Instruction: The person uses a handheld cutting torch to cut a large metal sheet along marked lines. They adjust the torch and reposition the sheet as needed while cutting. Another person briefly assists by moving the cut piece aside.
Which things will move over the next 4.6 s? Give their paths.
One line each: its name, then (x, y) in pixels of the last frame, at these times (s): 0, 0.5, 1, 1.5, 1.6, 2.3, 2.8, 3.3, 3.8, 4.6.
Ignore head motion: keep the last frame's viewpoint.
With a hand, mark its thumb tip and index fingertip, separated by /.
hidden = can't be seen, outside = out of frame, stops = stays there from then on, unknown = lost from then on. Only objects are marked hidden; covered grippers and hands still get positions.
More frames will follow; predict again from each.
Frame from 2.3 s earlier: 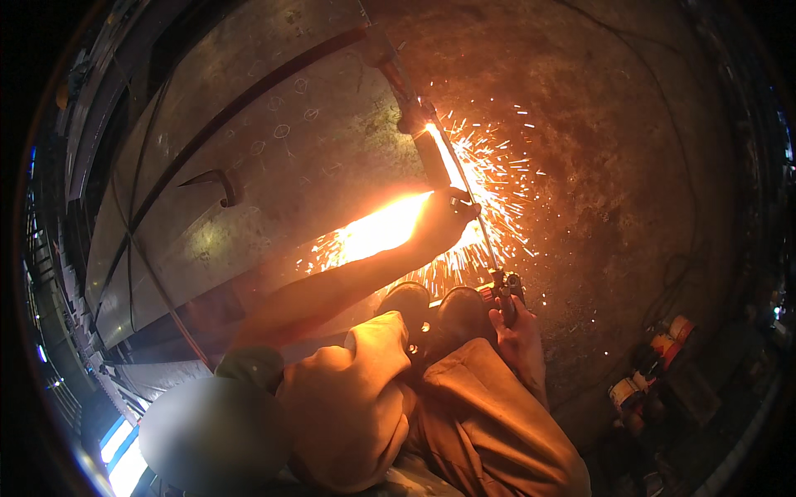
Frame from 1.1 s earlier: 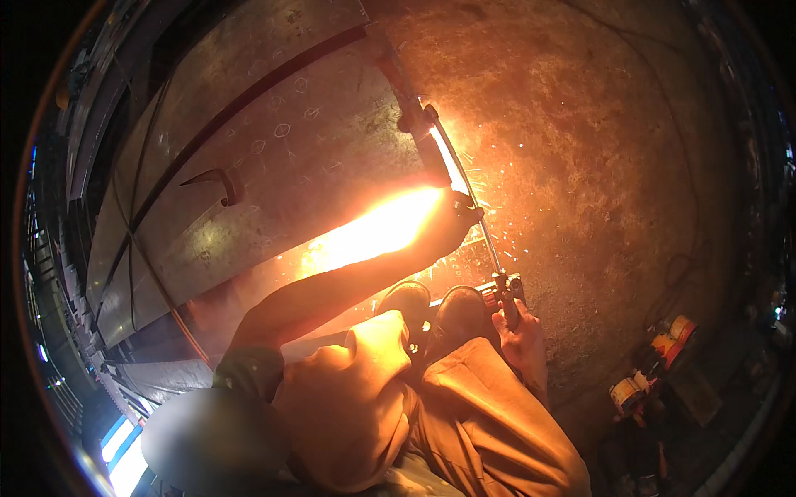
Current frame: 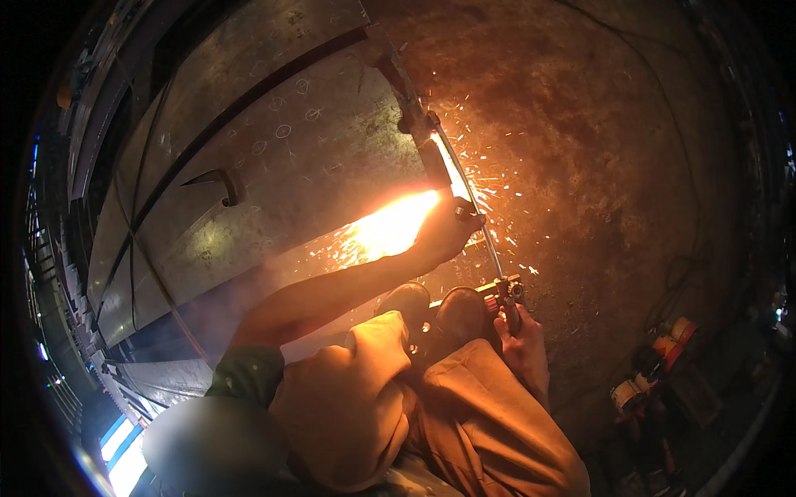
gas cutting torch: (489, 241) (493, 245) (497, 246) (495, 248) (495, 248) (495, 249) (495, 249) (498, 250) (497, 250) (501, 256)
small metal lighter: (463, 211) (468, 215) (473, 218) (471, 221) (470, 221) (471, 224) (472, 225) (476, 227) (477, 228) (480, 233)
left hand: (485, 220)/(475, 216) (487, 225)/(476, 220) (490, 226)/(479, 223) (491, 229)/(479, 226) (491, 228)/(479, 225) (492, 236)/(482, 230) (492, 235)/(485, 231) (496, 239)/(483, 232) (496, 238)/(485, 234) (497, 243)/(486, 239)
right hand: (502, 321)/(509, 312) (503, 323)/(508, 310) (504, 325)/(513, 314) (505, 328)/(511, 316) (504, 327)/(511, 317) (509, 330)/(513, 321) (509, 333)/(513, 322) (510, 334)/(514, 324) stops

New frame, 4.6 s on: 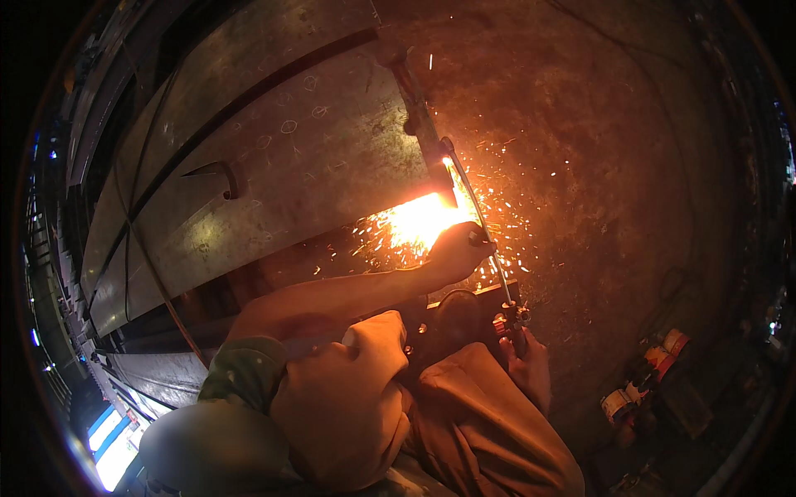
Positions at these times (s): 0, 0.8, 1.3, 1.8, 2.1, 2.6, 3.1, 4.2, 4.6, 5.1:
gas cutting torch: (496, 260) (495, 262) (496, 265) (498, 267) (495, 267) (496, 269) (499, 273) (501, 275) stops
small metal lighter: (476, 237) (475, 241) (477, 243) (479, 246) (476, 245) (476, 248) (481, 252) (481, 255) stops
left hand: (493, 247)/(482, 243) (494, 250)/(482, 244) (495, 254)/(483, 247) (493, 256)/(484, 251) (489, 255)/(483, 252) (491, 258)/(481, 255) (495, 261)/(483, 259) (499, 264)/(485, 261) (499, 268)/(488, 264) (503, 270)/(490, 268)
right hand: (504, 340)/(509, 333) (506, 343)/(512, 336) (507, 349)/(511, 335) (507, 350)/(512, 339) (507, 351)/(512, 339) (505, 350)/(511, 341) (507, 354)/(514, 343) (509, 356)/(517, 346) stops

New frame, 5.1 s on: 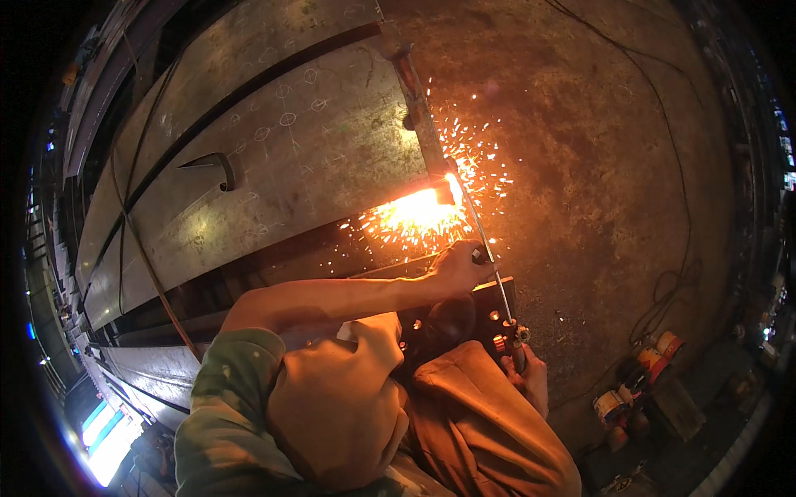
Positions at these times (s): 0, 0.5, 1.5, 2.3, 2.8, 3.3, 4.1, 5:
gas cutting torch: (498, 277) (499, 279) (499, 280) (515, 288) (479, 276) (481, 283) (488, 281) (514, 268)
small metal lighter: (479, 256) (481, 259) (481, 260) (496, 268) (440, 290) (444, 288) (401, 217) (340, 135)
left hand: (500, 267)/(487, 264) (498, 268)/(485, 265) (499, 272)/(492, 267) (512, 279)/(505, 267) (457, 300)/(455, 296) (459, 298)/(457, 297) (426, 223)/(424, 226) (410, 54)/(397, 33)

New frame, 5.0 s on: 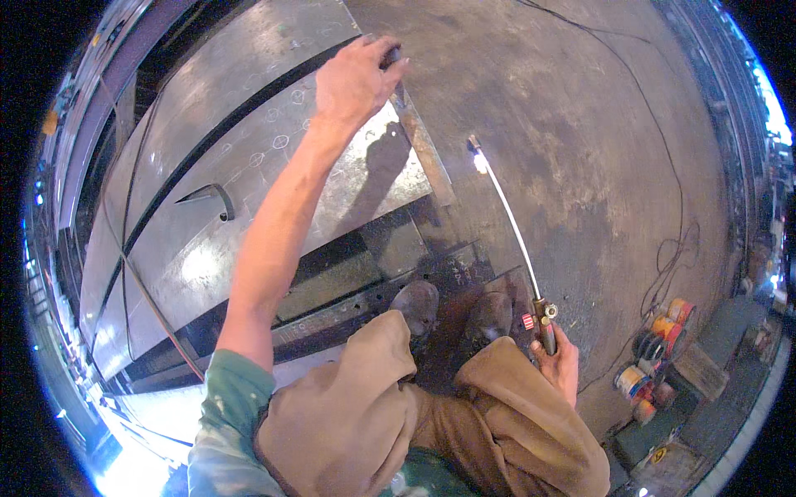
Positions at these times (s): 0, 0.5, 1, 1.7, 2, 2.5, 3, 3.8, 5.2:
gas cutting torch: (524, 255) (549, 255) (542, 233) (585, 229) (713, 242) hidden hidden hidden (749, 242)
metal straightedge guide with handle: (409, 121) (367, 139) (353, 145) stops
small metal lighter: (345, 147) (303, 102) (351, 254) hidden hidden hidden hidden hidden hidden
left hand: (404, 63)/(388, 44) (327, 103)/(313, 88) (353, 256)/(348, 238) (310, 286)/(302, 285) (292, 460)/(285, 443) unknown
right hand: (536, 343)/(546, 323) (544, 340)/(554, 322) (541, 327)/(552, 310) (594, 321)/(582, 316) (693, 347)/(674, 343) unknown

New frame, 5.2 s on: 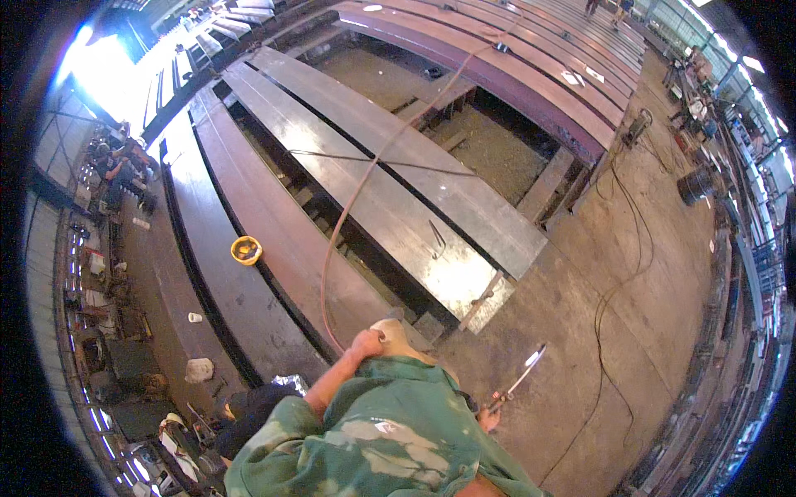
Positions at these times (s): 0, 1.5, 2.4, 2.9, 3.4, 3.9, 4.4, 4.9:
gas cutting torch: (514, 386) (530, 385) (504, 389) (484, 394) (479, 402) (501, 371) (499, 253) (488, 188)
metal straightedge guide with handle: (480, 301) (480, 301) (480, 301) (480, 301) (479, 300) (401, 276) (342, 232) (345, 198)
left hand: (385, 343)/(386, 335) (400, 343)/(402, 341) (430, 333)/(430, 333) (485, 300)/(488, 293) (479, 309)/(475, 302) (408, 279)/(400, 276) (316, 225)/(317, 231) (320, 184)/(318, 191)
right hand: (484, 404)/(497, 401) (518, 411)/(495, 404) (477, 400)/(468, 414) (461, 404)/(459, 411) (454, 410)/(449, 421) (470, 394)/(466, 409) (476, 282)/(476, 303) (463, 205)/(467, 218)

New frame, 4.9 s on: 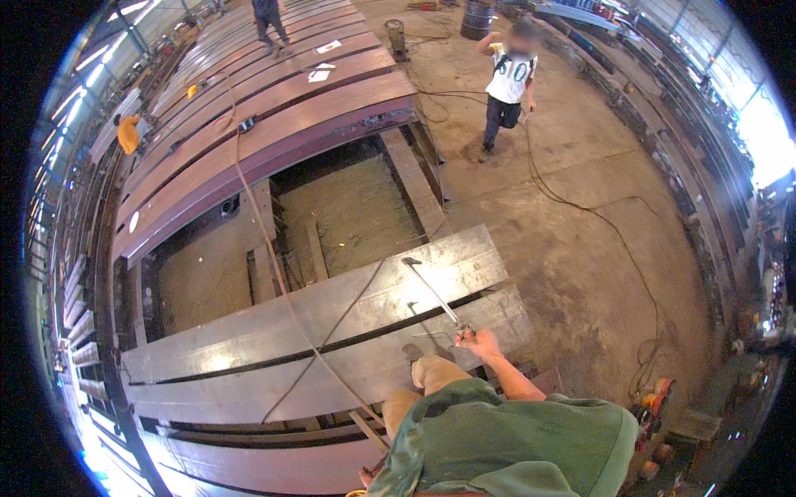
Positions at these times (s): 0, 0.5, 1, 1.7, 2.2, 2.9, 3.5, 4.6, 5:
gas cutting torch: (443, 304) (454, 316) (467, 383) (462, 433) (459, 424) (457, 404) (470, 393) (467, 384) (470, 375)
metal straightedge guide with handle: (371, 434) (322, 380) (338, 332) (415, 306) (425, 291) (419, 289) stops
left hand: (356, 460)/(364, 464) (301, 391)/(309, 399) (313, 333)/(318, 339) (406, 299)/(401, 300) (419, 289)/(416, 285) (313, 423)/(317, 419) (358, 409)/(362, 399) (354, 431)/(362, 419) (358, 426)/(369, 415)
right hand: (455, 345)/(467, 344) (452, 358)/(468, 365) (452, 422)/(456, 428) (445, 459)/(450, 465) (441, 450)/(448, 458) (447, 442)/(451, 449) (469, 425)/(476, 436) (469, 413)/(476, 425) (473, 406)/(481, 412)

